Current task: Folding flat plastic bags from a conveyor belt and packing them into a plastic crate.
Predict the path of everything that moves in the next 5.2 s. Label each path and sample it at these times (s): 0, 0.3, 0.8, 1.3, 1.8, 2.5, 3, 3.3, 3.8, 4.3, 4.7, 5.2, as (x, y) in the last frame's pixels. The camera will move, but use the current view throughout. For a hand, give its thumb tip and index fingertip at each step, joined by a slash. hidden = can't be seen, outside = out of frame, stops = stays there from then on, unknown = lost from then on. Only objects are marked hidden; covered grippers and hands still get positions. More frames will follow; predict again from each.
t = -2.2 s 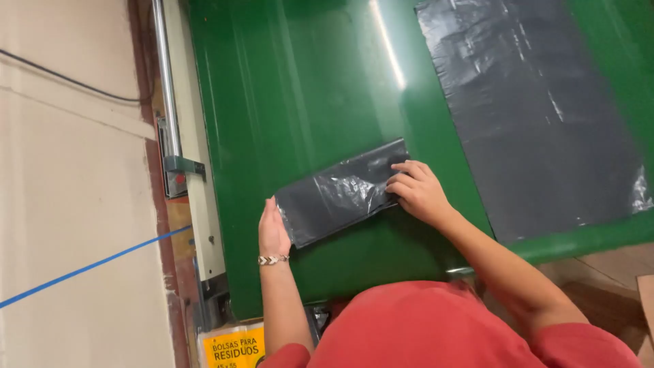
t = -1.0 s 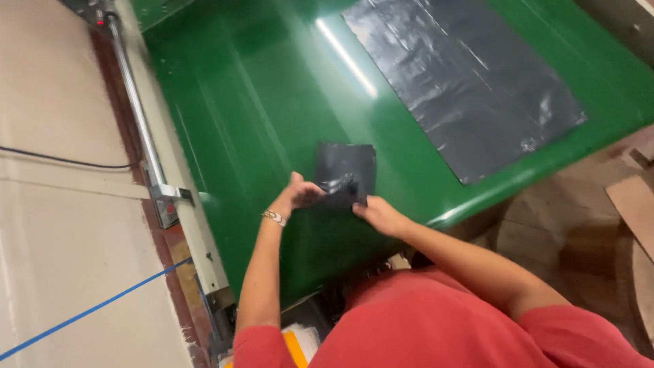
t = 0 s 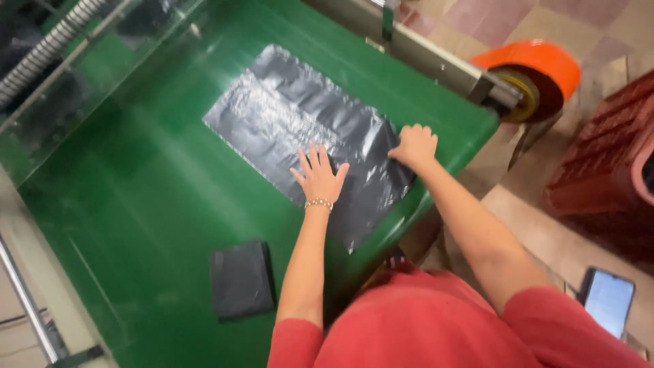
black plastic bag: (315, 143) (319, 141) (319, 134) (305, 131) (301, 131) (306, 132) (303, 132) (321, 138) (333, 137) (332, 130) (241, 253) (246, 261)
left hand: (347, 166)/(322, 148) (365, 155)/(346, 132) (351, 234)/(342, 226) (238, 126)/(236, 129) (245, 119)/(241, 120) (239, 158)/(266, 146) (300, 172)/(294, 171) (329, 168)/(332, 171) (311, 139)/(305, 152) (312, 138)/(301, 141) (205, 269)/(194, 278) (228, 259)/(210, 265)
right hand: (388, 155)/(406, 138) (390, 143)/(398, 118) (391, 131)/(390, 134) (330, 42)/(323, 84) (292, 82)/(308, 55) (348, 104)/(341, 103) (348, 131)/(328, 113) (330, 181)/(327, 174) (351, 140)/(349, 142) (346, 136)/(351, 132) (259, 256)/(254, 235) (261, 268)/(263, 246)

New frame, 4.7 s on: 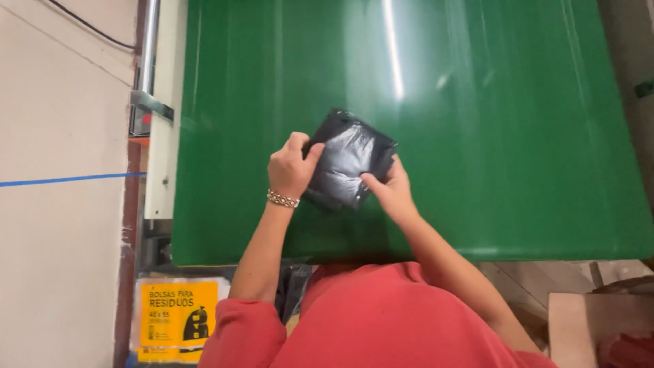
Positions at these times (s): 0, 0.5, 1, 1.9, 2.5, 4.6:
black plastic bag: (323, 194) (329, 178) (389, 234) outside hidden hidden
black plastic bag: (349, 158) (336, 166) (393, 224) outside outside outside
left hand: (322, 146)/(306, 144) (328, 152)/(309, 142) (393, 216)/(392, 203) outside outside outside
right hand: (363, 176)/(376, 156) (346, 184)/(365, 169) (412, 234)/(417, 210) outside outside outside

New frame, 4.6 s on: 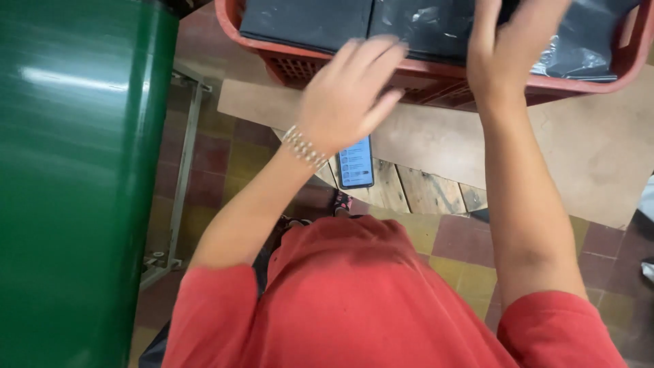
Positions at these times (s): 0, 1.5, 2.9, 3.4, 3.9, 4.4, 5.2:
black plastic bag: hidden outside (48, 166) (58, 166) (9, 182) (55, 188) (39, 177)
left hand: (397, 91)/(395, 53) (116, 275)/(94, 266) outside outside outside/(0, 188) (67, 247)/(60, 245) (92, 233)/(86, 238)
right hand: (499, 4)/outside (96, 133)/(85, 104) (7, 104)/(13, 97) (19, 120)/outside outside (91, 142)/(81, 144) (92, 199)/(35, 186)

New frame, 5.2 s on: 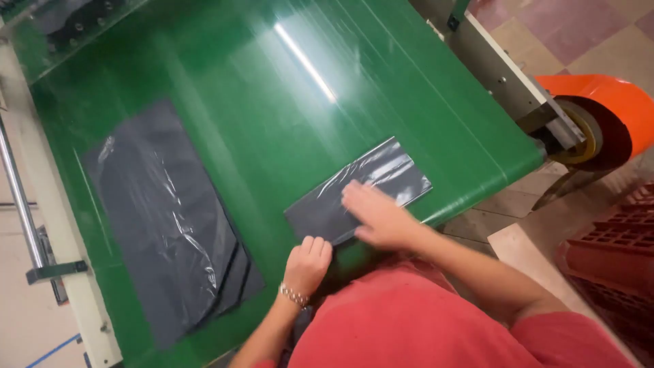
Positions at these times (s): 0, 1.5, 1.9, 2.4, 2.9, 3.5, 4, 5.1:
black plastic bag: (169, 223) (175, 215) (177, 212) (165, 226) (173, 224) (167, 226) (170, 244) (192, 210)
left hand: (334, 249)/(325, 246) (207, 261)/(205, 259) (201, 255)/(202, 248) (230, 284)/(210, 258) (239, 304)/(219, 261) (208, 321)/(186, 292) (137, 317)/(134, 316) (121, 210)/(142, 205)
right hand: (360, 229)/(347, 195) (246, 258)/(250, 236) (237, 264)/(237, 250) (233, 244)/(251, 235) (225, 249)/(249, 232) (226, 268)/(230, 239) (245, 241)/(245, 268) (181, 162)/(176, 149)

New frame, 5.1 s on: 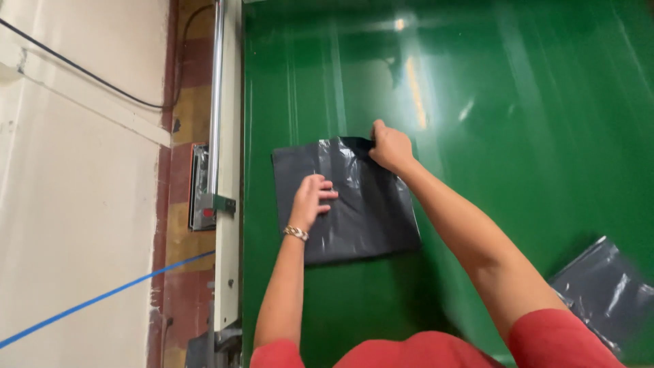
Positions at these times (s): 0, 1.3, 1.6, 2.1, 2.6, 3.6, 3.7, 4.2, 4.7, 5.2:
black plastic bag: (605, 294) (605, 294) (605, 294) (605, 294) (592, 300) (581, 275) (577, 273) (601, 276) (613, 312) outside
black plastic bag: (345, 200) (374, 265) (382, 236) (431, 258) (652, 318) (633, 284) (627, 280) (653, 288) outside outside
left hand: (313, 177)/(324, 178) (351, 235)/(362, 257) (362, 224)/(347, 228) (411, 248)/(401, 245) (587, 264)/(567, 261) (577, 229)/(571, 243) (581, 243)/(569, 245) (598, 269)/(608, 240) (653, 306)/(647, 287) outside
right hand: (374, 153)/(376, 138) (376, 302)/(359, 291) (394, 244)/(387, 240) (431, 262)/(431, 253) outside (642, 285)/(649, 273) (632, 282)/(637, 272) (602, 290)/(633, 273) (652, 325)/outside outside

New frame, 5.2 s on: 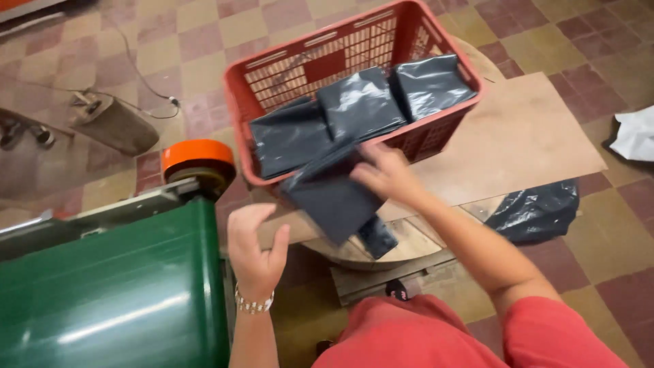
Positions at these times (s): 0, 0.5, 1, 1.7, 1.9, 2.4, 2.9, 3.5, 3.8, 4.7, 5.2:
black plastic bag: (335, 194) (432, 78) hidden hidden hidden hidden hidden hidden hidden hidden hidden
black plastic bag: (333, 189) (441, 63) (428, 76) (415, 82) (413, 100) hidden hidden hidden hidden hidden hidden
left hand: (288, 226)/(275, 210) (447, 100)/(442, 84) (462, 135)/(461, 99) (428, 168)/(422, 141) (363, 257)/(353, 243) outside outside outside outside outside outside
right hand: (353, 174)/(364, 154) (448, 62)/(456, 53) (427, 75)/(421, 53) (409, 88)/(403, 69) (379, 150)/(376, 152) outside outside outside outside outside outside

